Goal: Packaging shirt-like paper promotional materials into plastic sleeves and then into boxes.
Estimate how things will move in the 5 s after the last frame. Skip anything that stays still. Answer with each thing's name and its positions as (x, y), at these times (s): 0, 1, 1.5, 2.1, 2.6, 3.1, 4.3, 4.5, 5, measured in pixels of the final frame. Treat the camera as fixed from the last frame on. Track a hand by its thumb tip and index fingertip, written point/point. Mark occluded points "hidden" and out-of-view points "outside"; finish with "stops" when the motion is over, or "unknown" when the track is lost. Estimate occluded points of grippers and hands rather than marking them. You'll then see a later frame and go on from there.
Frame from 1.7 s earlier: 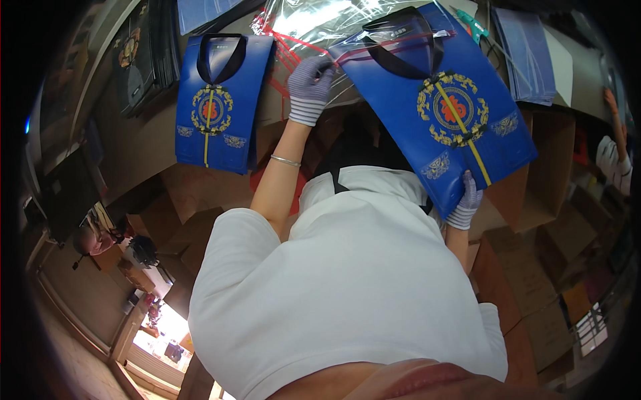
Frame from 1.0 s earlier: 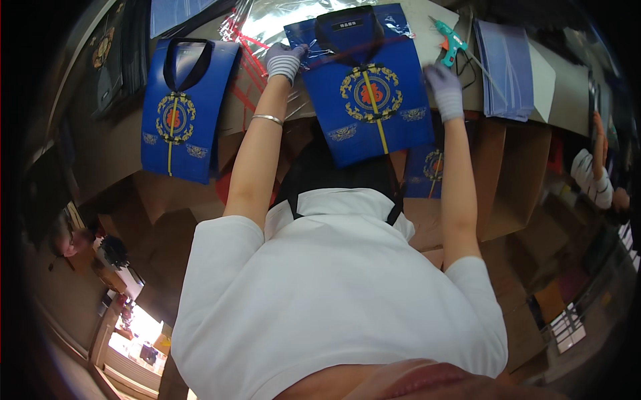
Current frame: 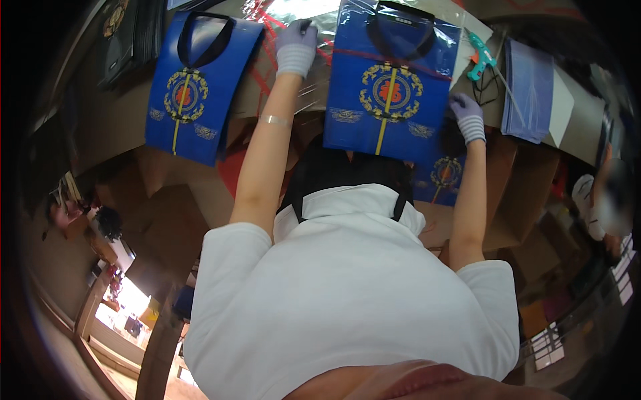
blue paper shirt with gold emblem: (389, 82) (375, 82) (409, 61) (437, 49) (417, 64) (388, 58) (354, 103) (355, 106) (345, 118)
clear plastic sleeve with orange header: (399, 30) (373, 73) (413, 64) (442, 50) (420, 66) (389, 60) (353, 103) (353, 106) (344, 120)
light blue paper trousers: (528, 90) (528, 90) (528, 90) (528, 90) (545, 150) (483, 187) (362, 74) (366, 79) (369, 95)
left hand: (315, 27)/(309, 23) (324, 161)/(325, 158) (333, 160)/(330, 165) (380, 94)/(382, 84) (381, 71)/(378, 71) (408, 61)/(405, 58) (315, 130)/(323, 131) (323, 122)/(333, 125) (318, 123)/(324, 125)
right hand: (451, 98)/(452, 95) (438, 141)/(434, 137) (377, 123)/(372, 115) (513, 156)/(509, 152) (530, 172)/(529, 169) (448, 202)/(448, 199) (358, 138)/(357, 129) (339, 135)/(338, 127) (347, 133)/(350, 126)

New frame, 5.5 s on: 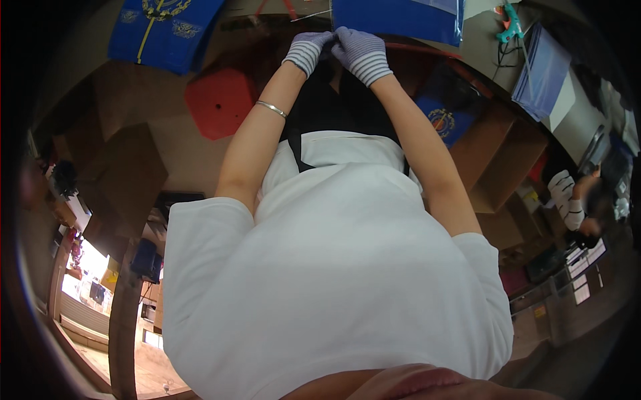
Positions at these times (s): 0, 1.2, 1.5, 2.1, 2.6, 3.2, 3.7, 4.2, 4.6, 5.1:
blue paper shirt with gold emblem: (396, 18) outside (484, 50) (447, 120) (490, 138) stops
blue paper shirt with gold emblem: (162, 18) (162, 18) (162, 18) outside outside (507, 62) (527, 183) (527, 198) (520, 203) (549, 185)
clear plastic sleeve with orange header: (396, 18) outside (482, 49) (446, 120) (487, 138) stops
light blue paper trousers: (431, 5) outside (537, 69) (455, 116) (481, 132) stops
white paper sheet: outside outside outside outside outside outside outside (589, 140) (577, 129) (577, 129)
left hand: (333, 50)/(333, 37) outside outside outside unknown
right hand: (337, 44)/(343, 37) outside (525, 137)/(528, 120) (426, 103)/(426, 104) (366, 73)/(366, 42) (490, 126)/(498, 122) (489, 204)/(484, 201) (484, 209)/(491, 206) (482, 210)/(483, 210) (500, 206)/(500, 206)

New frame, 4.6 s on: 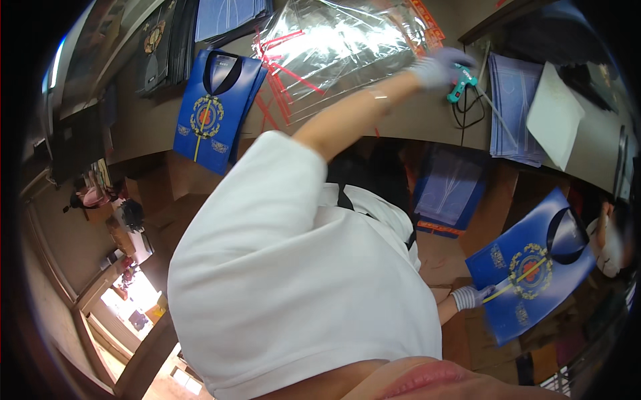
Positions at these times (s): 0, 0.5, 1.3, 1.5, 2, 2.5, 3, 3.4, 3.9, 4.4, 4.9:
blue paper shirt with gold emblem: (531, 266) (545, 235) (458, 215) (409, 169) (436, 220) (399, 196) (423, 177) (423, 173) (427, 168) (391, 146) (388, 139)
clear plastic sleeve with orange header: (346, 50) (355, 59) (348, 67) (341, 66) (340, 74) (343, 73) (340, 74) (342, 74) (335, 76) (364, 64) (366, 65)
left hand: (468, 76)/(472, 65) (352, 80)/(351, 77) (383, 79)/(383, 81) (372, 66)/(370, 66) (333, 58)/(330, 54) (370, 90)/(361, 73) (325, 100)/(315, 91) (356, 95)/(350, 87) (330, 102)/(327, 99) (338, 94)/(341, 95) (327, 85)/(323, 86)
right hand: (492, 284)/(496, 284) (500, 275)/(506, 275) (446, 278)/(458, 276) (423, 247)/(436, 240) (474, 283)/(477, 272) (444, 245)/(448, 234) (453, 231)/(456, 220) (455, 223)/(458, 214) (455, 223)/(461, 214) (399, 216)/(396, 224) (442, 69)/(449, 67)

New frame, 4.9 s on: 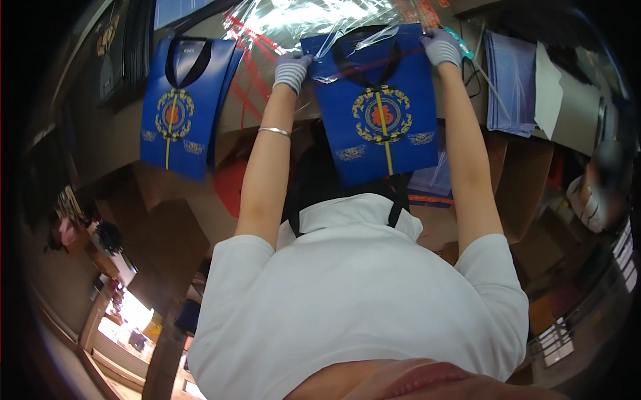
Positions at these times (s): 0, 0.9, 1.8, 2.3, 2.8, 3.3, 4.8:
blue paper shirt with gold emblem: (378, 105) (378, 101) (360, 112) (355, 48) (354, 42) (360, 44) (332, 43)
clear plastic sleeve with orange header: (351, 35) (381, 81) (359, 98) (354, 45) (352, 38) (360, 44) (347, 53)
light blue paper trousers: (511, 83) (511, 83) (511, 83) (511, 83) (508, 108) (510, 214) (391, 102)
left hand: (309, 57)/(304, 59) (304, 173)/(305, 172) (305, 133)/(308, 129) (326, 142)/(330, 145) (361, 107)/(359, 99) (381, 78)/(380, 79) (381, 96)/(385, 91)
right hand: (424, 37)/(430, 35) (418, 181)/(419, 177) (421, 165)/(426, 156) (352, 134)/(349, 124) (499, 140)/(494, 137) (485, 235)/(483, 225) (387, 120)/(386, 107)

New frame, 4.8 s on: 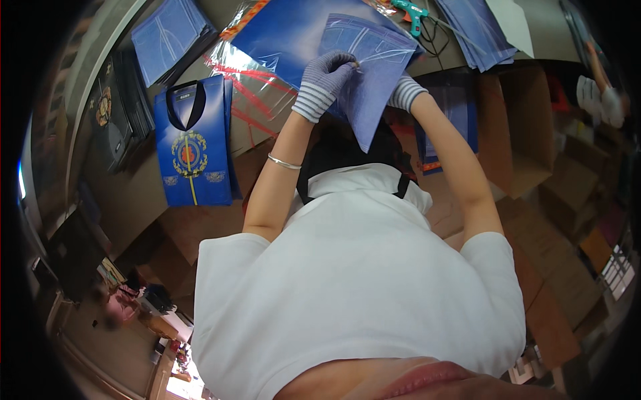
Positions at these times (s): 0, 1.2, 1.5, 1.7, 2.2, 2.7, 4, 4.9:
blue paper shirt with gold emblem: (295, 42) (306, 58) (330, 72) (325, 73) (332, 81) (335, 84) (335, 88) (306, 64)
clear plastic sleeve with orange header: (311, 45) (320, 61) (329, 72) (324, 73) (331, 81) (334, 85) (334, 88) (306, 62)
light blue paper trousers: (368, 72) (337, 62) (312, 55) (314, 59) (315, 70) (322, 74) (324, 74) (297, 51)
red adhesive backing strip: (364, 98) (364, 98) (364, 98) (364, 98) (363, 105) (357, 108) (543, 126) hidden
left hand: (355, 67)/(357, 62) (350, 78)/(350, 72) (329, 86)/(331, 83) (295, 107)/(303, 105) (307, 134)/(317, 132) (312, 134)/(313, 128) (296, 128)/(305, 128) (243, 130)/(256, 110)
right hand: (372, 90)/(367, 79) (372, 93)/(369, 75) (363, 114)/(366, 120) (388, 139)/(390, 142) (338, 145)/(336, 141) (311, 140)/(312, 130) (524, 118)/(519, 120) (323, 33)/(333, 26)

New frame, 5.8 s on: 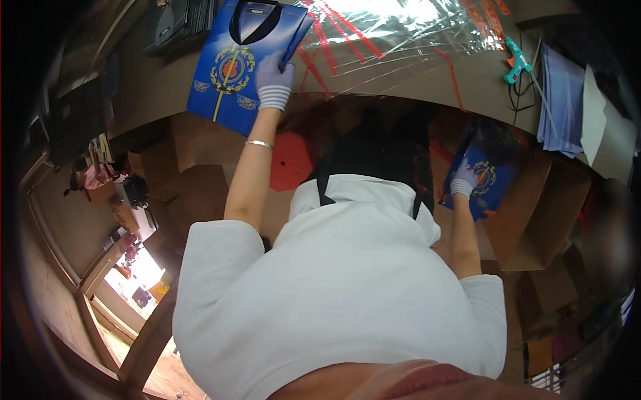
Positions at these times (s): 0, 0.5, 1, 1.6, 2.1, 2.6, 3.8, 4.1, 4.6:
blue paper shirt with gold emblem: (240, 68) (246, 36) (450, 46) (525, 140) (522, 143) (515, 140) (513, 143) (463, 149) (481, 111)
clear plastic sleeve with orange header: (401, 28) (401, 28) (401, 28) (413, 3) outside (413, 4) (414, 15) (413, 9) (400, 16)
left hand: (293, 64)/(284, 51) (256, 34)/outside unknown
right hand: (460, 170)/(466, 159) (390, 154)/(397, 110) (470, 88)/(486, 65) (505, 191)/(501, 192) (504, 190)/(499, 191) (505, 195)/(500, 197) (521, 220)/(524, 211) (511, 218)/(513, 204) (504, 183)/(505, 177)

